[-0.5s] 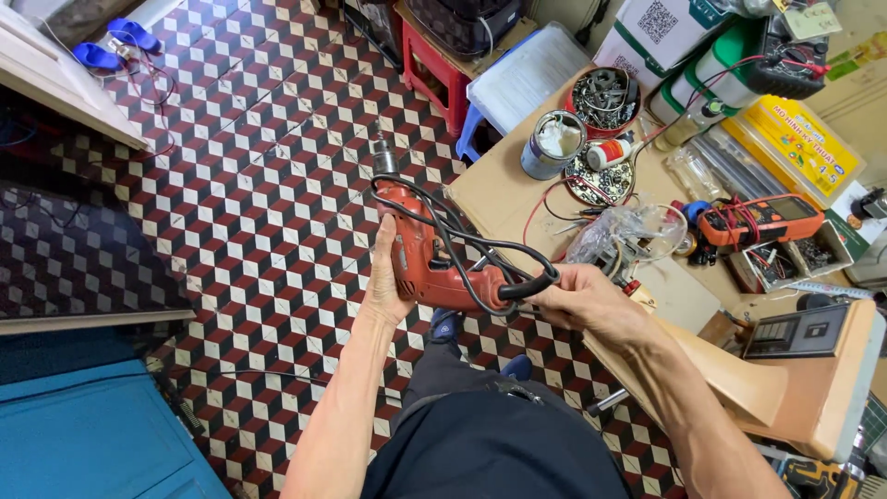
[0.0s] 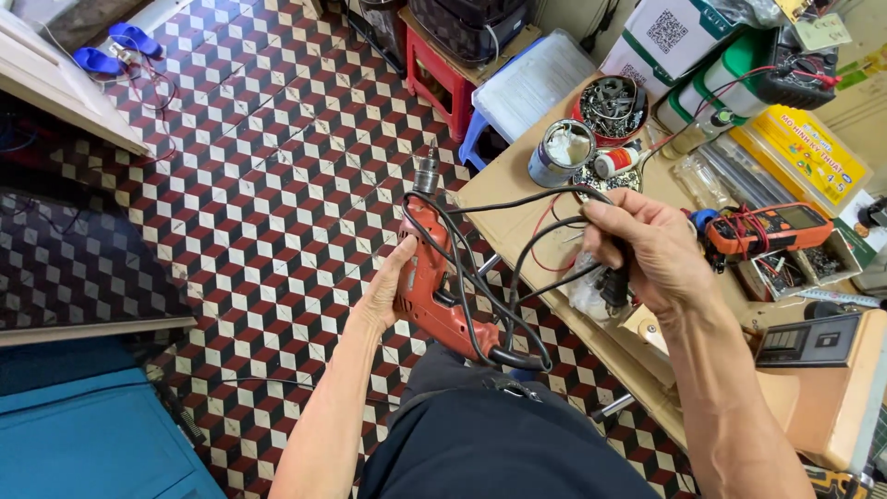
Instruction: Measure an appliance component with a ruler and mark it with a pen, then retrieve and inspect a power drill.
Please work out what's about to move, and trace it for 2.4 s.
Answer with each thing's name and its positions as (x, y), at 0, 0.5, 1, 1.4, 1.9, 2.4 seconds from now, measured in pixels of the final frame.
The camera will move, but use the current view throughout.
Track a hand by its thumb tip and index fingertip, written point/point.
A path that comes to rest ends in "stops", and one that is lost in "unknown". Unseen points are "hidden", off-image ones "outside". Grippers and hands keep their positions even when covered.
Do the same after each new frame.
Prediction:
red power drill with black cord: (432, 274) (440, 280) (425, 266) (411, 262) (408, 272) (422, 310)
left hand: (408, 243)/(432, 248) (415, 248)/(443, 247) (386, 231)/(442, 228) (386, 239)/(438, 241) (402, 257)/(449, 278) (431, 275)/(438, 281)
right hand: (594, 204)/(591, 210) (496, 246)/(487, 256) (464, 274)/(445, 232) (468, 259)/(442, 214) (525, 181)/(530, 200) (537, 131)/(537, 148)

